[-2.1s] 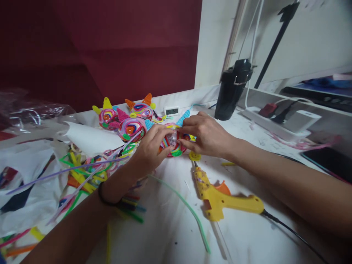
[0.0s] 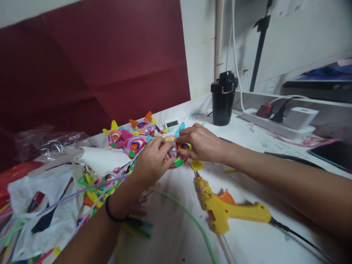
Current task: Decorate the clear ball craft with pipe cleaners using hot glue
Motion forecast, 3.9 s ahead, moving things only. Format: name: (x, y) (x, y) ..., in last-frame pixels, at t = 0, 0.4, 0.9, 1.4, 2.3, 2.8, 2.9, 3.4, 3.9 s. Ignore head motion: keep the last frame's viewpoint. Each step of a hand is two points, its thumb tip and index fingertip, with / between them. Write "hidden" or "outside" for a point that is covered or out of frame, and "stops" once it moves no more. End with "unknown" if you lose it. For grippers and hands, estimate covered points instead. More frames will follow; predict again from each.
yellow hot glue gun: (221, 209) (221, 209) (221, 209) (221, 209) (221, 209) (221, 209) (221, 209) (220, 209) (217, 193)
right hand: (179, 150)/(179, 148) (180, 149)/(181, 149) (181, 149)/(181, 149) (178, 149)/(179, 150) (179, 149)/(178, 148) (186, 149)/(182, 150) (200, 172)/(195, 170) (229, 215)/(213, 205) (223, 203)/(209, 191)

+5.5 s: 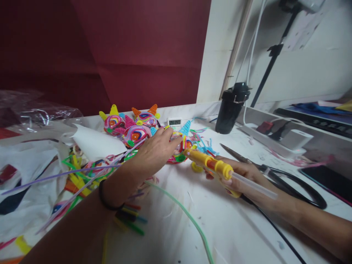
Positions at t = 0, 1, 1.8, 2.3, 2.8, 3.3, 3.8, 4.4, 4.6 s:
yellow hot glue gun: (218, 168) (218, 172) (220, 164) (217, 172) (221, 181) (223, 221) stops
right hand: (220, 178)/(210, 178) (224, 183)/(209, 180) (225, 175)/(211, 174) (220, 180)/(207, 168) (232, 193)/(220, 169) (236, 233)/(217, 215) (198, 164)/(184, 154) (194, 162)/(182, 153) (194, 161)/(183, 154)

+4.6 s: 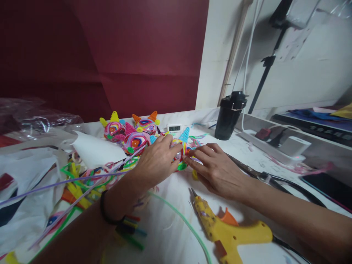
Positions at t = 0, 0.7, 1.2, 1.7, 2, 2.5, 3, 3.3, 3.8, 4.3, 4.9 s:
right hand: (195, 169)/(184, 161) (196, 163)/(183, 159) (196, 163)/(185, 161) (196, 156)/(186, 157) (190, 148)/(184, 148) (191, 149)/(183, 151) (186, 153)/(181, 150) (185, 154)/(181, 150) (183, 154)/(181, 151) (185, 154)/(183, 152) (187, 155)/(185, 154)

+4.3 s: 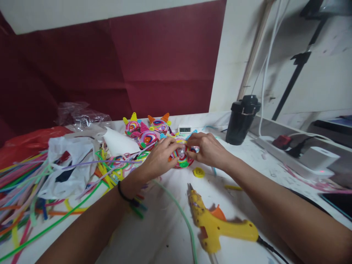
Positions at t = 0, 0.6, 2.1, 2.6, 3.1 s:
left hand: (177, 156)/(184, 147) (178, 155)/(184, 147) (175, 156)/(182, 146) (177, 156)/(183, 145) (175, 155)/(180, 140)

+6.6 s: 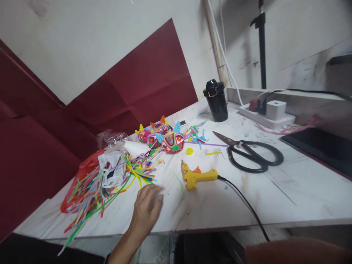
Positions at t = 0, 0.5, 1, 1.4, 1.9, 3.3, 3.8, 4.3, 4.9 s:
light green pipe cleaner: (179, 181) (179, 181) (179, 181) (185, 187) (190, 194) (167, 159) (165, 142) (164, 136) (164, 134)
left hand: (159, 195)/(162, 190) (160, 191)/(163, 185) (168, 169)/(171, 169) (173, 171)/(175, 175) (177, 182)/(176, 186) (154, 159)/(159, 162) (154, 141)/(158, 140) (158, 136)/(165, 139) (161, 135)/(166, 135)

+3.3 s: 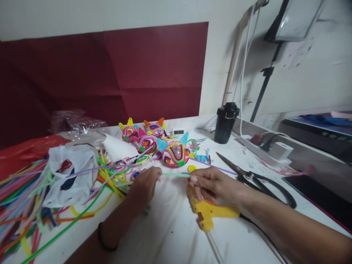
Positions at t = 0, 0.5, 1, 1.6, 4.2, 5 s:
light green pipe cleaner: (168, 175) (170, 151) (165, 143) (167, 141) (221, 138) (216, 153)
left hand: (157, 175)/(162, 179) (167, 150)/(170, 150) (166, 143)/(172, 149) (172, 144)/(177, 145) (162, 133)/(166, 136) (173, 152)/(169, 165)
right hand: (188, 179)/(191, 191) (187, 152)/(185, 156) (187, 151)/(181, 157) (183, 151)/(182, 146) (192, 145)/(190, 146) (179, 166)/(173, 166)

